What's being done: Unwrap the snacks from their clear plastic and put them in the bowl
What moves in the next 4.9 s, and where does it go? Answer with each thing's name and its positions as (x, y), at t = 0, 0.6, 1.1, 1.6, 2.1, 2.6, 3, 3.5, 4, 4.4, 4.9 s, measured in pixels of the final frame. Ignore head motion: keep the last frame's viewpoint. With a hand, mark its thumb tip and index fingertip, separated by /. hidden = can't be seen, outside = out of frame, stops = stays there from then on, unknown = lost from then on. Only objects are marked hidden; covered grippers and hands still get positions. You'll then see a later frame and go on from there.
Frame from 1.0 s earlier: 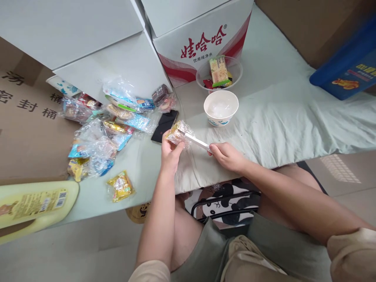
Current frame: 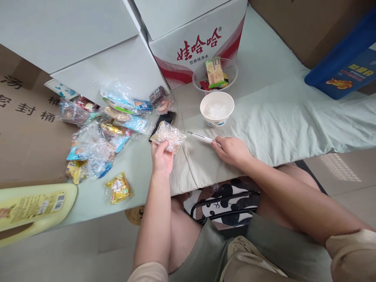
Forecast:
yellow snack packet: (168, 137) (187, 145) (183, 143) (183, 142) (197, 145) (196, 152) (193, 152) (188, 148) (190, 147) (191, 147) (193, 148)
clear plastic wrap: (168, 137) (188, 146) (184, 143) (184, 143) (196, 146) (193, 151) (187, 152) (186, 148) (187, 148) (190, 149) (192, 150)
left hand: (168, 141)/(164, 134) (186, 149)/(180, 139) (182, 146)/(175, 137) (183, 146)/(175, 136) (191, 145)/(187, 143) (179, 142)/(179, 143) (169, 141)/(167, 142) (163, 145)/(159, 139) (169, 145)/(165, 139) (177, 145)/(175, 144) (180, 147)/(178, 146)
right hand: (213, 142)/(216, 147) (211, 146)/(214, 145) (213, 147)/(214, 146) (214, 145)/(215, 142) (205, 154)/(203, 147) (211, 156)/(196, 144) (209, 151)/(206, 152) (217, 143)/(213, 140) (209, 150)/(208, 149) (209, 151)/(208, 152) (209, 153)/(209, 156)

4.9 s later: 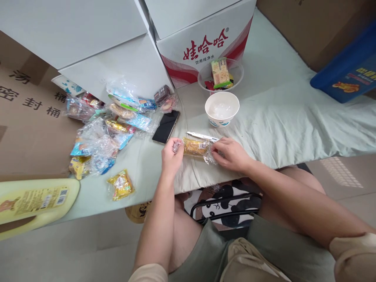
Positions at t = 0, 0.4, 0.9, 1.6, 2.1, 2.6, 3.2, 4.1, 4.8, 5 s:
clear plastic wrap: (196, 149) (196, 150) (195, 151) (193, 159) (192, 161) (191, 160) (189, 158) (195, 164) (189, 166) (186, 168)
left hand: (183, 145)/(182, 144) (184, 146)/(183, 145) (181, 144)/(180, 142) (164, 137)/(164, 138) (178, 160)/(177, 150) (182, 154)/(177, 147) (179, 151)/(175, 154) (187, 145)/(184, 152) (186, 153)/(182, 154) (177, 149)/(171, 155)
right hand: (213, 152)/(213, 155) (212, 155)/(211, 158) (212, 154)/(211, 157) (210, 164)/(211, 169) (216, 176)/(204, 166) (211, 161)/(204, 155) (198, 174)/(187, 168) (202, 163)/(195, 144) (200, 160)/(200, 145) (196, 158)/(195, 148)

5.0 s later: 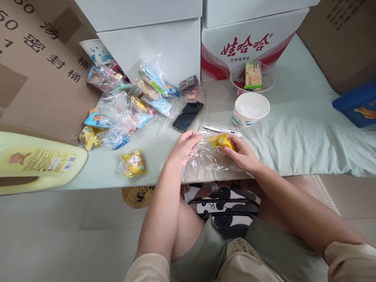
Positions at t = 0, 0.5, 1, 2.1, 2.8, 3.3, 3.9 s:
yellow snack packet: (222, 143) (224, 137) hidden (269, 66) stops
clear plastic wrap: (209, 155) (206, 144) (209, 145) (208, 155) (215, 149) (213, 150) (214, 152)
left hand: (207, 134)/(197, 140) (195, 125)/(191, 133) (195, 126)/(191, 132) (185, 135)/(180, 128) (189, 129)/(179, 123) (190, 134)/(187, 127) (198, 147)/(201, 142)
right hand: (221, 148)/(218, 139) (231, 140)/(225, 144) unknown

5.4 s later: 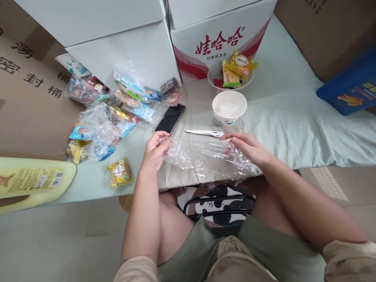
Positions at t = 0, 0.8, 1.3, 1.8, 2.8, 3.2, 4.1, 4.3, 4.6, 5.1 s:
clear plastic wrap: (206, 159) (205, 166) (204, 165) (204, 164) (203, 165) (205, 169) (206, 155) (206, 150) (206, 147) (200, 145)
left hand: (174, 142)/(168, 137) (193, 153)/(190, 147) (188, 146)/(186, 144) (196, 150)/(192, 146) (195, 150)/(194, 149) (196, 152)/(196, 152) (192, 142)/(183, 129) (196, 150)/(192, 132) (200, 144)/(186, 126) (201, 145)/(197, 145)
right hand: (230, 139)/(220, 140) (206, 161)/(209, 160) (208, 158)/(211, 159) (207, 157)/(211, 157) (206, 159)/(212, 161) (206, 163)/(213, 163) (212, 147)/(215, 150) (212, 145)/(216, 148) (212, 145)/(216, 148) (212, 145)/(213, 144)

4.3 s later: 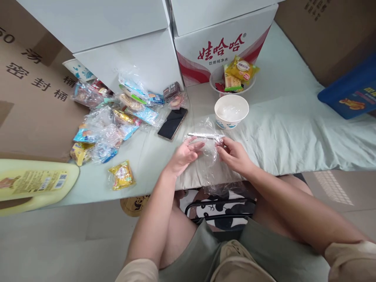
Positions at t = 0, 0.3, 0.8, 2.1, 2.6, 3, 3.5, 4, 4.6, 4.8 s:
clear plastic wrap: (209, 154) (208, 150) (203, 148) (200, 164) (201, 161) (201, 160) (203, 164) stops
left hand: (199, 153)/(195, 135) (202, 147)/(188, 129) (204, 148)/(199, 148) (198, 153)/(192, 149) (196, 148)/(194, 146) (197, 148)/(194, 146) (200, 153)/(198, 153) (200, 152)/(199, 153) stops
right hand: (215, 148)/(218, 152) (215, 148)/(219, 151) (214, 149)/(215, 148) (210, 158)/(212, 143) (211, 153)/(212, 151) (211, 156)/(210, 153) (211, 158)/(212, 159) (211, 158)/(212, 159) (210, 159)/(209, 160) (210, 160)/(208, 161)

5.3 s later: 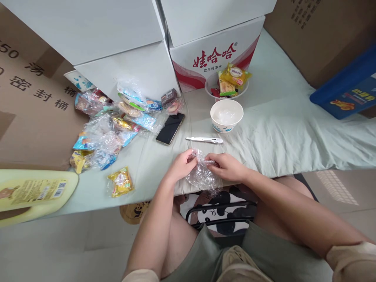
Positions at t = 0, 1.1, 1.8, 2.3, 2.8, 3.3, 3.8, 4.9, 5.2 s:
white utility knife: (204, 139) (204, 139) (204, 139) (206, 139) (205, 140) (206, 140) (219, 126) (225, 129) (232, 121)
clear plastic wrap: (202, 170) (203, 167) (213, 164) (217, 166) (213, 167) (210, 167) (202, 150) (198, 145) (197, 144)
left hand: (198, 159)/(197, 160) (191, 154)/(189, 158) (205, 161)/(201, 152) (208, 163)/(208, 160) (203, 163)/(203, 160) (199, 163)/(198, 159) (192, 151)/(186, 149) (193, 150)/(184, 145) (190, 152)/(178, 148)
right hand: (209, 167)/(205, 166) (211, 157)/(213, 160) (218, 160)/(214, 157) (220, 142)/(217, 138) (219, 142)/(216, 141) (215, 145)/(211, 140) (224, 136)/(219, 136) (221, 137)/(220, 131) (231, 124)/(226, 126)

